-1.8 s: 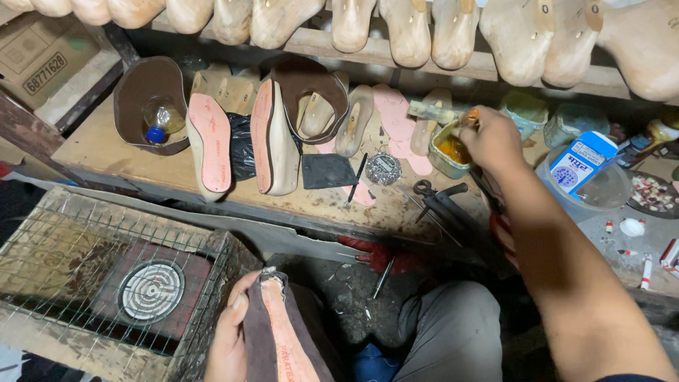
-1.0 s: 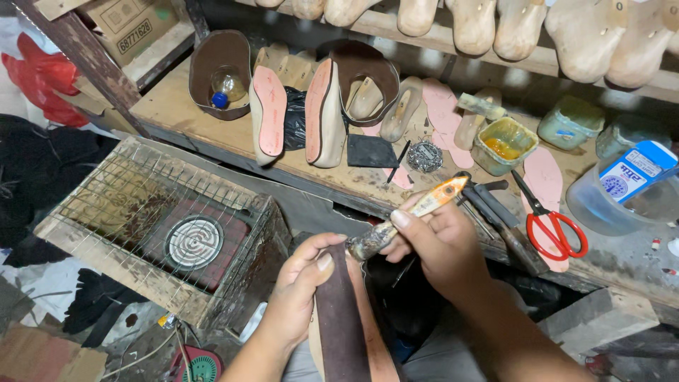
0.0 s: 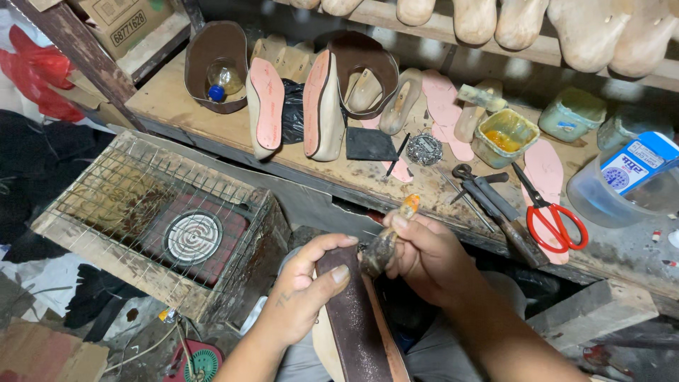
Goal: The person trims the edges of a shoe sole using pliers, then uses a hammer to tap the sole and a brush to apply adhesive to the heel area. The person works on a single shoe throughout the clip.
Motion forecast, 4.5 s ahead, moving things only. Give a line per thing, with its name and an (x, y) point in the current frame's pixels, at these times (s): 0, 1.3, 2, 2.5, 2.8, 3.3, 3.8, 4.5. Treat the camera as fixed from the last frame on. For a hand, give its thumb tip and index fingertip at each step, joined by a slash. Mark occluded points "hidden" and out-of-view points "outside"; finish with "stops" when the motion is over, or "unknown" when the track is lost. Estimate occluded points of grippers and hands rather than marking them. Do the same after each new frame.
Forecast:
orange-handled glue brush: (390, 233) (393, 263) (418, 255) (391, 206) (378, 221) (396, 207) (412, 194) (395, 196)
dark brown shoe on a wooden last: (355, 324) (341, 320) stops
left hand: (343, 275)/(353, 246) (315, 248)/(342, 235) (309, 254)/(321, 225) (327, 269)/(339, 235) (325, 270)/(336, 237) (326, 270)/(331, 234) (317, 275)/(324, 235) (329, 279)/(335, 239)
right hand: (405, 220)/(388, 225) (381, 272)/(380, 260) (398, 262)/(407, 241) (386, 206)/(382, 208) (377, 212)/(374, 222) (377, 218)/(385, 212) (397, 200)/(398, 196) (377, 209)/(385, 207)

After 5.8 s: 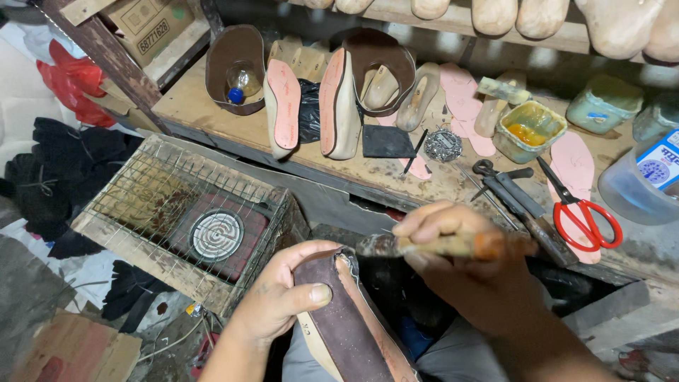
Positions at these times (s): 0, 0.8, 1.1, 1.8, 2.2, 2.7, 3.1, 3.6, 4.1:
orange-handled glue brush: (437, 246) (431, 294) (422, 291) (439, 309) (411, 288) (413, 284) (551, 165) (540, 122) (531, 129)
dark brown shoe on a wooden last: (348, 324) (352, 321) (352, 321) (353, 322) (355, 320) (356, 320) (344, 325) (336, 264) (332, 245)
left hand: (325, 290)/(342, 250) (327, 281)/(345, 238) (329, 280)/(347, 239) (330, 281)/(347, 243) (333, 280)/(351, 243) (336, 279)/(348, 239) (320, 285)/(326, 229) (290, 255)/(259, 194) (273, 243)/(247, 196)
right hand: (417, 260)/(422, 243) (409, 296)/(408, 285) (400, 296)/(400, 284) (406, 312)/(411, 301) (394, 287)/(394, 276) (391, 284)/(394, 277) (542, 155)/(545, 151) (546, 117)/(538, 119) (484, 186)/(457, 193)

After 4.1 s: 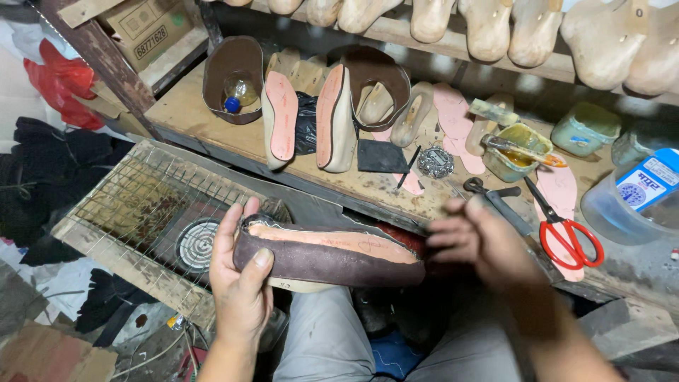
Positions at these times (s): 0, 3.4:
left hand: (268, 254)/(242, 206) (261, 162)/(264, 157)
right hand: (475, 203)/(448, 209) (389, 254)/(393, 256)

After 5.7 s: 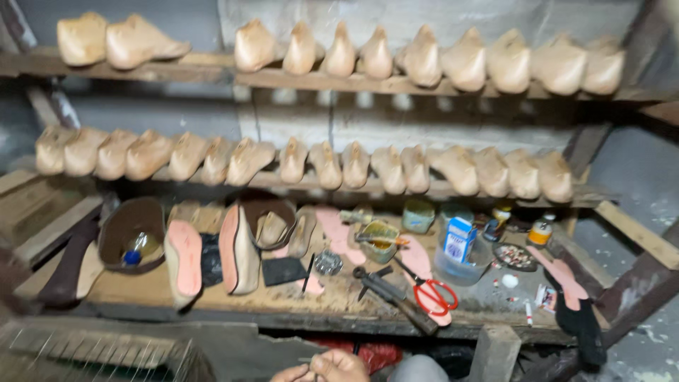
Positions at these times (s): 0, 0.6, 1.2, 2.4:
wooden last with pink insole: (239, 250) (239, 250) (239, 250) (306, 367)
left hand: (306, 346)/(310, 364) (302, 380)/outside (284, 352)/(278, 374) outside/(260, 357)
right hand: (303, 347)/(304, 365) outside/(309, 375) (324, 373)/outside (353, 328)/(342, 320)

